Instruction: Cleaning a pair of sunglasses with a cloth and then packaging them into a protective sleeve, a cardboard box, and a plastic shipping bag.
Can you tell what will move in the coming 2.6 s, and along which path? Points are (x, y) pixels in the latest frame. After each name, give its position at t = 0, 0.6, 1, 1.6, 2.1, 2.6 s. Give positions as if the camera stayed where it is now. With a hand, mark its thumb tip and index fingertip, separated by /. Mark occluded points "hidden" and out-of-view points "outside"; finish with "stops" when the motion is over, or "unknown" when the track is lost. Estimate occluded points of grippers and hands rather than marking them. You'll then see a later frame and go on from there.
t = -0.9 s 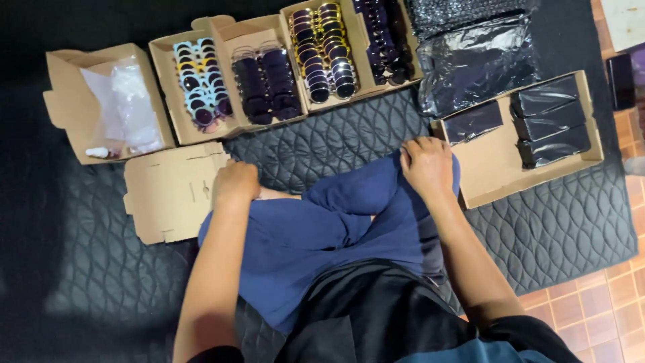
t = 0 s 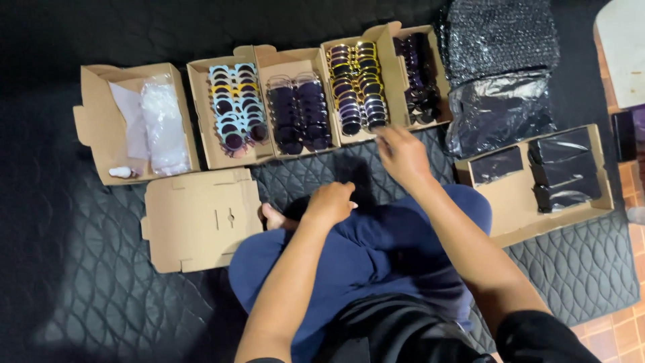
clear pink-framed sunglasses: (293, 81) (293, 81) (288, 67) (283, 45) (369, 142) (380, 192)
left hand: (350, 204)/(350, 191) (357, 179)/(355, 166) (356, 180)/(353, 167) (360, 183)/(359, 167) (354, 181)/(358, 176) (377, 199)/(365, 174)
right hand: (380, 142)/(375, 133) (297, 74)/(295, 74) (295, 62)/(294, 59) (283, 44)/(286, 40) (377, 144)/(374, 141) (398, 198)/(397, 191)

